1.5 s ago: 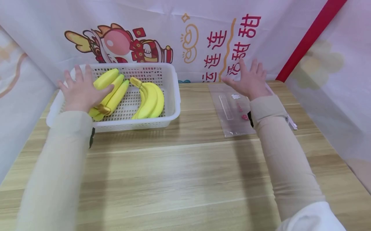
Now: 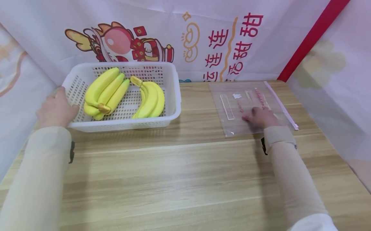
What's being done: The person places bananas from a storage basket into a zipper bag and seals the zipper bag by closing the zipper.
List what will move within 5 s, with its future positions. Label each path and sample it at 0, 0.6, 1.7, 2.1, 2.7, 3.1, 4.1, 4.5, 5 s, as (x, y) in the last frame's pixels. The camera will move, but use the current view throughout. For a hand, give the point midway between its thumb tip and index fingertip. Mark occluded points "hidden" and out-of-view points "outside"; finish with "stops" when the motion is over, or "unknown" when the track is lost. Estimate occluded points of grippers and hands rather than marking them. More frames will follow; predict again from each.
clear zipper bag with pink zipper: (252, 107) (252, 107) (247, 115) (248, 117) stops

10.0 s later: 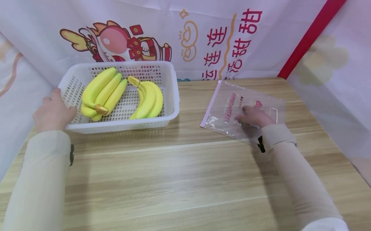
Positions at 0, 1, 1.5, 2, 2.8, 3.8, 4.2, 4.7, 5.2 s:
clear zipper bag with pink zipper: (245, 112) (243, 110) (243, 110) (244, 110) (244, 110) (245, 109) (244, 107) (246, 105) (248, 101)
right hand: (236, 112) (235, 112) (234, 112) (227, 109) (204, 113) (204, 116) (208, 117) (213, 108) (218, 103)

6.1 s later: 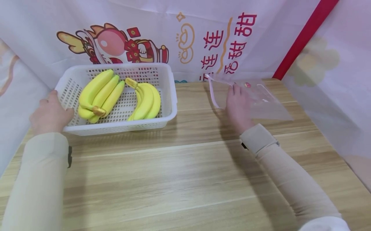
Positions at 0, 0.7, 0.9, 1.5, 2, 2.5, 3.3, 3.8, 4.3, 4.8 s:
left hand: (59, 100) (59, 100) (59, 100) (59, 100) (49, 93) (53, 78) (128, 81) (148, 93) (147, 96) (145, 97)
right hand: (230, 92) (231, 89) (231, 82) (233, 88) (231, 89) stops

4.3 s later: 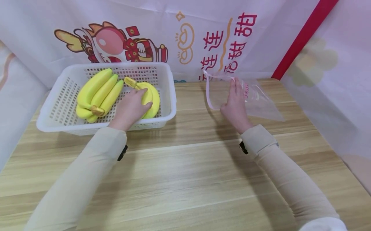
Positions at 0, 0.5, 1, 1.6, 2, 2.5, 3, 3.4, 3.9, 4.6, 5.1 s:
yellow banana bunch: (146, 100) (147, 99) (147, 98) (144, 96) (143, 95) (143, 94) (145, 85) (145, 77) (153, 75) (165, 75) (178, 84)
left hand: (146, 96) (144, 97) (147, 98) (145, 100) (142, 99) (142, 97) (141, 89) (141, 80) (148, 73) (158, 73) (168, 77)

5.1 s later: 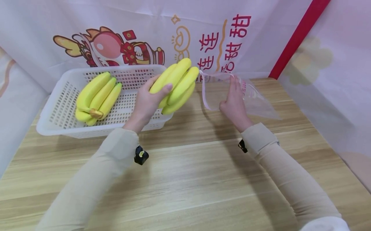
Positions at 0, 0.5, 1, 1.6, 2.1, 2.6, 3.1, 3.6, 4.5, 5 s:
clear zipper bag with pink zipper: (239, 96) (237, 96) (235, 95) (233, 95) (231, 95) (230, 95) (232, 95) (232, 95) (227, 93) (227, 93)
yellow banana bunch: (174, 85) (182, 89) (189, 91) (194, 92) (190, 91) (189, 91) (190, 91) (192, 91) (193, 86) (194, 85)
left hand: (164, 79) (170, 80) (176, 82) (180, 84) (177, 83) (177, 81) (179, 82) (181, 91) (179, 91) (177, 88)
right hand: (226, 90) (224, 90) (223, 88) (221, 87) (209, 89) (207, 90) (206, 90) (206, 90) (204, 87) (204, 84)

